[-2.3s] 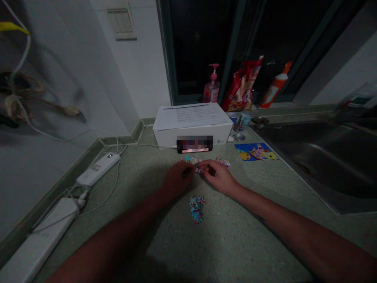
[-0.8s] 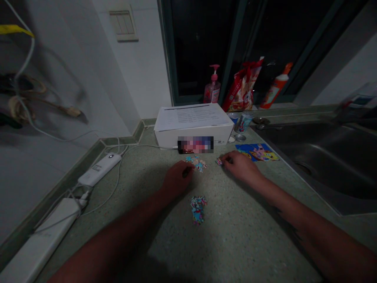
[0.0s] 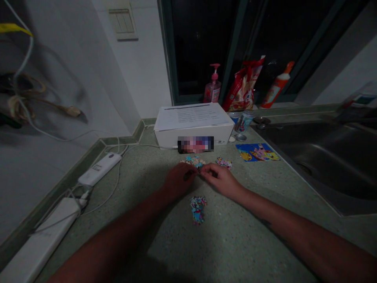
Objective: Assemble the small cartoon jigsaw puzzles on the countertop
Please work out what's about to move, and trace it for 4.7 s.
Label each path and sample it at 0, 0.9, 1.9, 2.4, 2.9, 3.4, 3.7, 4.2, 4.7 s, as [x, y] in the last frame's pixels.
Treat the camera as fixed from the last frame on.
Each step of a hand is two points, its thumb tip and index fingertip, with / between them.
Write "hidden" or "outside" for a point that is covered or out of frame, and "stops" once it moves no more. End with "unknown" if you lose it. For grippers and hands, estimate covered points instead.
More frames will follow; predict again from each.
red patterned puzzle piece: [198, 171] [193, 194] [190, 200] stops
left hand: [192, 174]/[196, 173] [186, 166]/[189, 163] [185, 165]/[188, 162] [185, 166]/[189, 161] [186, 166]/[189, 161] [187, 168]/[191, 163] [188, 168]/[193, 163] [186, 167]/[191, 165] [190, 167]/[193, 164]
right hand: [202, 174]/[200, 175] [198, 195]/[194, 197] [206, 170]/[202, 166] [197, 176]/[190, 166] [197, 177]/[191, 169] [199, 174]/[191, 168] [199, 177]/[189, 170] [199, 176]/[188, 169] [204, 172]/[193, 168]

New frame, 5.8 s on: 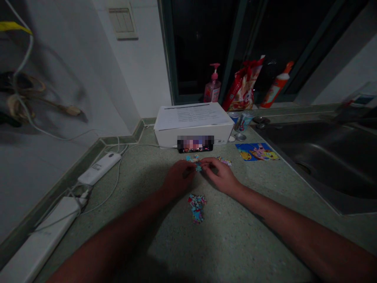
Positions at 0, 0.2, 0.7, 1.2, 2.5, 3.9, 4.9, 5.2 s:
turquoise puzzle piece: [199, 167] [198, 168] [198, 167] [199, 167] [191, 215] stops
left hand: [192, 172]/[195, 168] [191, 171]/[194, 168] [192, 172]/[194, 168] [192, 171]/[194, 168] [186, 169]/[188, 163] [193, 169]/[194, 167] [196, 173]/[196, 169] [195, 173]/[196, 169]
right hand: [204, 168]/[199, 163] [203, 169]/[199, 165] [201, 172]/[199, 166] [201, 171]/[199, 166] [197, 210]/[190, 204] [200, 173]/[195, 167] [199, 175]/[197, 172] [201, 172]/[199, 170]

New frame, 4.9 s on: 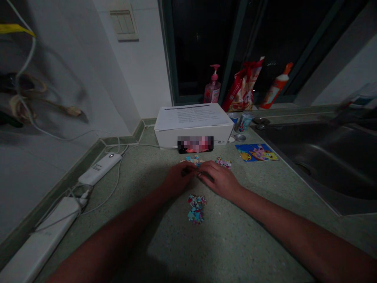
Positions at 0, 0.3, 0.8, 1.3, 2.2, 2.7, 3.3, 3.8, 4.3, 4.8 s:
multicolored puzzle piece: [199, 173] [199, 172] [200, 171] [195, 198] hidden hidden hidden hidden hidden hidden
blue patterned puzzle piece: hidden hidden hidden hidden [194, 170] [197, 175] [199, 172] [206, 166] [221, 160] hidden
left hand: [196, 173]/[197, 169] [195, 173]/[196, 170] [194, 173]/[197, 168] [190, 167]/[192, 165] [190, 169]/[194, 166] [194, 172]/[197, 169] [193, 174]/[197, 168] [192, 169]/[194, 165] stops
right hand: [200, 175]/[197, 172] [201, 173]/[199, 170] [201, 173]/[201, 170] [195, 198]/[194, 193] [200, 180]/[195, 172] [200, 178]/[198, 175] [201, 177]/[199, 172] [208, 168]/[206, 164] [222, 162]/[222, 161] [217, 160]/[215, 158]

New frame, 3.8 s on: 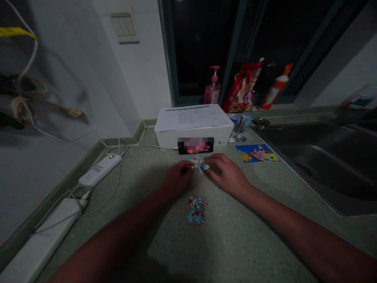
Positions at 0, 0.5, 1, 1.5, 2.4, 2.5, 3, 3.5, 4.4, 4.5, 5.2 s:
blue patterned puzzle piece: [206, 167] [221, 160] hidden hidden hidden hidden hidden hidden hidden hidden hidden
blue and pink puzzle piece: hidden hidden hidden hidden [199, 171] [199, 171] [199, 171] [198, 172] [224, 158] [224, 160] hidden
left hand: [192, 170]/[194, 166] [191, 169]/[194, 166] [191, 169]/[193, 166] [191, 168]/[193, 165] [195, 173]/[196, 175] [195, 174]/[196, 175] [194, 173]/[196, 175] [194, 173]/[195, 175] [188, 168]/[192, 166] [189, 168]/[192, 166] [183, 167]/[186, 161]
right hand: [208, 169]/[206, 165] [222, 163]/[223, 161] [217, 161]/[215, 159] [201, 170]/[196, 164] [199, 176]/[195, 166] [199, 176]/[194, 166] [200, 175]/[196, 166] [200, 175]/[196, 168] [226, 160]/[224, 156] [226, 163]/[223, 159] [223, 160]/[220, 156]

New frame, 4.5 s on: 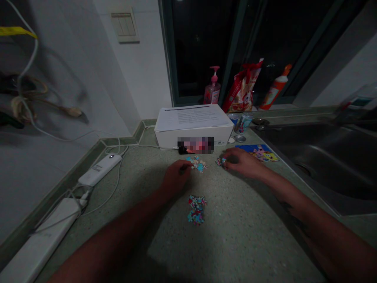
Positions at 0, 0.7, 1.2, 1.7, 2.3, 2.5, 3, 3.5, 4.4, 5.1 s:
pale green and white puzzle piece: hidden hidden hidden [193, 168] [198, 171] [198, 171] [199, 171] [199, 178] [196, 202] hidden
left hand: [188, 168]/[192, 166] [183, 167]/[186, 161] [192, 170]/[193, 165] [193, 171]/[194, 166] [196, 176]/[199, 170] [195, 175]/[199, 169] [194, 174]/[199, 168] [184, 170]/[189, 163] [188, 171]/[191, 168] [193, 173]/[195, 174]
right hand: [225, 163]/[223, 159] [223, 160]/[220, 156] [202, 173]/[196, 169] [202, 173]/[196, 167] [202, 173]/[200, 172] [202, 173]/[200, 172] [201, 174]/[198, 168] [203, 182]/[199, 176] [199, 210]/[191, 203] [203, 175]/[200, 172]

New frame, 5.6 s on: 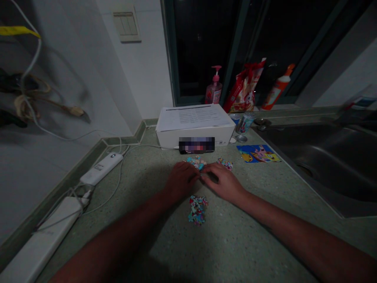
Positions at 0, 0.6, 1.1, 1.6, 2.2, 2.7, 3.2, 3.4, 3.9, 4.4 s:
light blue puzzle piece: [200, 175] [201, 174] [204, 170] [210, 164] [222, 161] hidden hidden hidden hidden hidden
left hand: [197, 175]/[198, 177] [198, 175]/[199, 178] [193, 170]/[196, 170] [189, 170]/[195, 167] [188, 170]/[191, 165] [189, 170]/[192, 167] [190, 171]/[192, 169] [190, 171]/[191, 170] [190, 172]/[191, 171] [194, 173]/[195, 174]
right hand: [203, 177]/[202, 176] [204, 176]/[202, 178] [207, 173]/[204, 171] [213, 166]/[211, 163] [225, 163]/[226, 163] [215, 168]/[212, 165] [211, 171]/[209, 169] [211, 172]/[208, 170] [210, 172]/[207, 171] [205, 175]/[201, 171]

